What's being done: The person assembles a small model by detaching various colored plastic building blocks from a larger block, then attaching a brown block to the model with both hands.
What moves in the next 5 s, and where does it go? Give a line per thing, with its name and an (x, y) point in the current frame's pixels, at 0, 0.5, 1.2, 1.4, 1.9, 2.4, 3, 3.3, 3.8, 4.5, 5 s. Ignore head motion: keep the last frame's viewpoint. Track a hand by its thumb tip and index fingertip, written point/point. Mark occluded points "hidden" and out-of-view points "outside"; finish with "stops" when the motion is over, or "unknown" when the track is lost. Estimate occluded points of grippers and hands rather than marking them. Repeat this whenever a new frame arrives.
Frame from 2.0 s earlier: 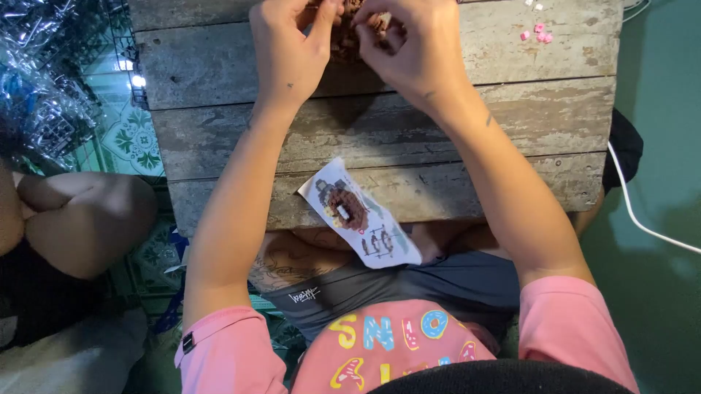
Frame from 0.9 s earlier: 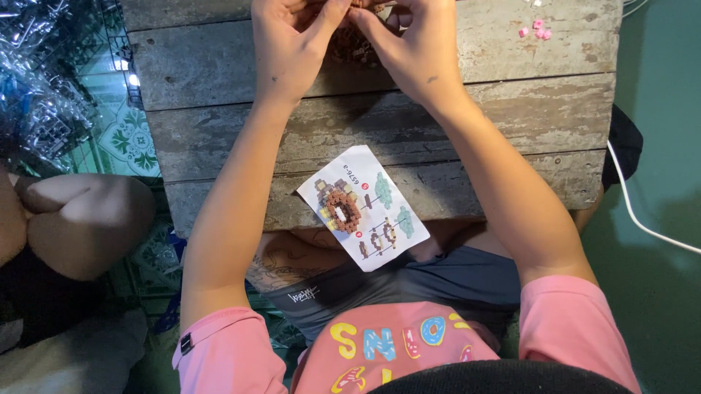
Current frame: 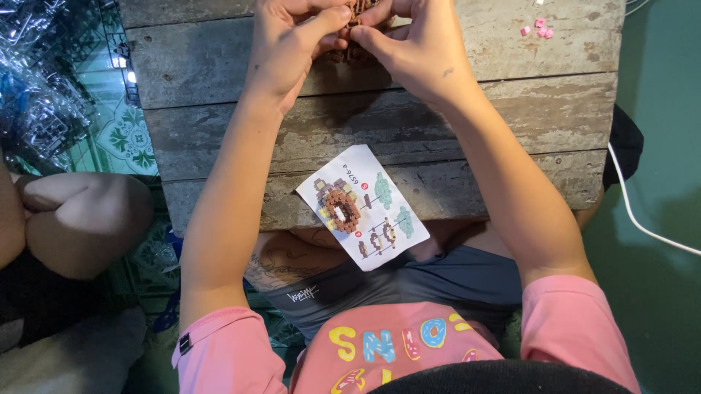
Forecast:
printed instruction sheet: (364, 207) (364, 207) (364, 207) (364, 207) (364, 207) (364, 207) (364, 207) (364, 207) (364, 207) (108, 106) (254, 158)
brown and yellow block model: (340, 208) (340, 208) (340, 208) (340, 208) (340, 208) (340, 208) hidden hidden hidden (436, 237) (436, 244)
small red brick: hidden hidden hidden hidden hidden hidden outside (450, 2) (505, 25) stops
right hand: (359, 33)/(365, 24) (359, 37)/(364, 33) (364, 12)/outside (362, 19)/(360, 8) (363, 27)/outside (410, 130)/(424, 132) (434, 243)/(432, 227) (437, 241)/(439, 236) (437, 244)/(434, 221) (430, 230)/(442, 225) (427, 252)/(422, 237)

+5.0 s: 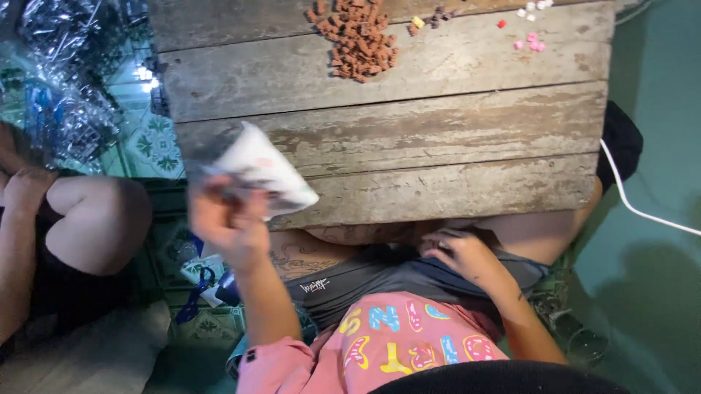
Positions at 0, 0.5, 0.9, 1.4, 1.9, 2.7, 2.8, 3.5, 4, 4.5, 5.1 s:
printed instruction sheet: (263, 172) (376, 164) (388, 170) (462, 164) (476, 189) stops
brown and yellow block model: (441, 247) (443, 194) (392, 73) (396, 49) (404, 45) (406, 71) (407, 72) (409, 73) (400, 57) (404, 55) (405, 46)
small white brick: hidden hidden (378, 69) (382, 55) (400, 57) hidden hidden hidden hidden (390, 46) hidden
left hand: (254, 195)/(222, 180) (438, 195)/(426, 156) (446, 202)/(443, 193) (484, 215)/(499, 205) (402, 76)/(384, 3) (397, 74)/(404, 35) (401, 76)/(405, 36) (403, 74)/(404, 30) (384, 61)/(386, 28) (394, 62)/(378, 12) (393, 58)/(391, 14)
right hand: (433, 254)/(428, 240) (450, 189)/(449, 174) (387, 54)/(374, 52) (396, 49)/(408, 27) (403, 48)/(409, 30) (390, 65)/(424, 25) (388, 65)/(421, 24) (394, 59)/(411, 23) (393, 55)/(407, 32) (400, 50)/(407, 23) (400, 41)/(421, 34)

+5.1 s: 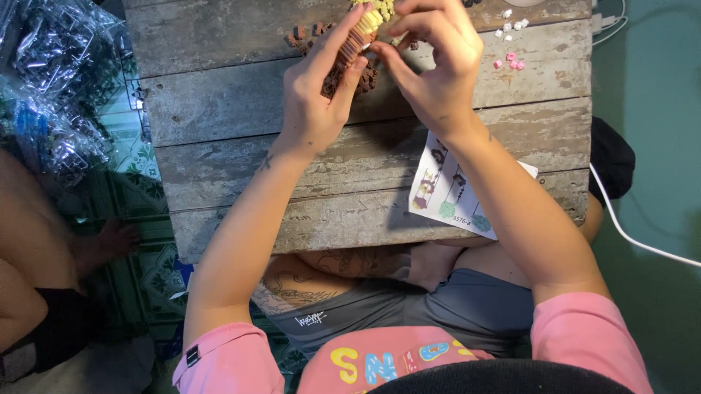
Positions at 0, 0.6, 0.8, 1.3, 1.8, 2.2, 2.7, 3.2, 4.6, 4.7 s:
brown and yellow block model: (360, 33) (361, 56) (361, 61) (362, 67) (362, 75) (362, 63) (363, 66) (368, 63) (369, 74) (369, 72)
left hand: (366, 62)/(357, 14) (367, 76)/(374, 22) (363, 72)/(376, 31) (349, 66)/(381, 34) (347, 70)/(380, 43) (360, 87)/(383, 20) (373, 80)/(386, 27) (367, 82)/(382, 32) (368, 90)/(393, 28) (367, 89)/(391, 27)
right hand: (372, 44)/(390, 35) (372, 62)/(372, 26) (366, 62)/(361, 29) (356, 75)/(351, 42) (353, 83)/(347, 53) (368, 71)/(371, 40) (365, 71)/(366, 46) (369, 65)/(382, 24) (374, 92)/(367, 30) (373, 92)/(362, 34)

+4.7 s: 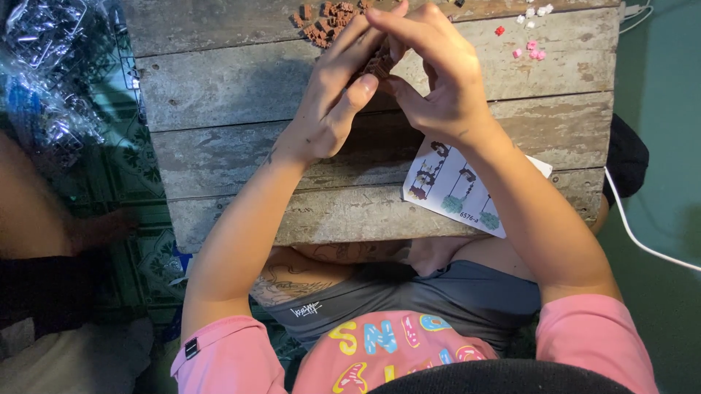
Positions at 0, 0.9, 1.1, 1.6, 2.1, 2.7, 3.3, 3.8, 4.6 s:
brown and yellow block model: (378, 60) (374, 60) (371, 43) (284, 18) (265, 39) stops
brown block ring section: hidden hidden hidden (362, 49) (347, 44) (346, 38) (334, 31) (337, 38) (351, 59)
small white brick: hidden hidden hidden (370, 50) (347, 35) (341, 40) (334, 27) (338, 25) (352, 34)
left hand: (376, 79)/(403, 11) (369, 75)/(396, 12) (357, 63)/(380, 1) outside (305, 17)/(322, 6) (361, 41)/(363, 17) (348, 32)/(351, 9) (349, 35)/(358, 9) (350, 41)/(352, 26)
right hand: (379, 81)/(372, 19) (376, 82)/(356, 31) (371, 86)/(352, 50) (374, 42)/(374, 23) (373, 43)/(373, 36) (374, 43)/(375, 31) (373, 34)/(371, 13) (364, 48)/(368, 46) (369, 44)/(369, 42)

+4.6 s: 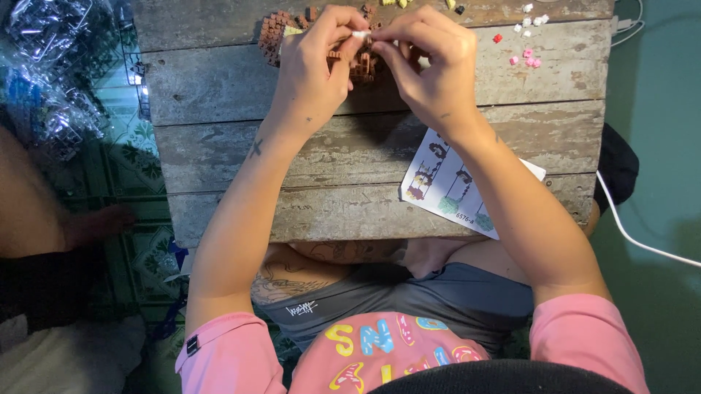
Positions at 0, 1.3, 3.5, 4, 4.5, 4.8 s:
printed instruction sheet: (460, 185) (460, 185) (460, 185) (473, 168) (490, 167) (487, 180)
brown block ring section: (359, 59) (350, 60) (363, 63) (418, 141) (461, 203) (464, 206)
small white brick: (360, 35) (383, 43) hidden hidden hidden hidden
left hand: (358, 42)/(361, 27) (362, 52)/(373, 35) (375, 57)/(384, 44) (440, 186)/(459, 171) (462, 197)/(459, 181) (464, 202)/(469, 183)
right hand: (377, 46)/(377, 44) (381, 55)/(392, 42) unknown

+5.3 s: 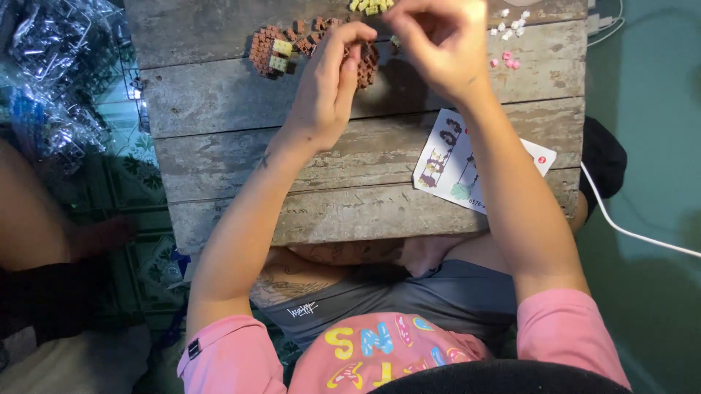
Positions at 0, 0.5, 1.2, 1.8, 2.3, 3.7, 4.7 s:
brown block ring section: (353, 51) (353, 35) (350, 29) (318, 6) (353, 28) (349, 30) (355, 33)
small brown brick: hidden hidden hidden (343, 58) (358, 30) (355, 30) (363, 32)
left hand: (354, 63)/(373, 38) (358, 51)/(335, 3) (349, 40)/(345, 19) (321, 17)/outside (349, 38)/(350, 14) (349, 40)/(349, 9) (354, 41)/(352, 14)
right hand: (397, 25)/(392, 16) (370, 39)/(372, 28) (363, 43)/(365, 32) (350, 69)/(344, 60) (359, 39)/(358, 27) (361, 40)/(360, 28) (374, 41)/(374, 32)

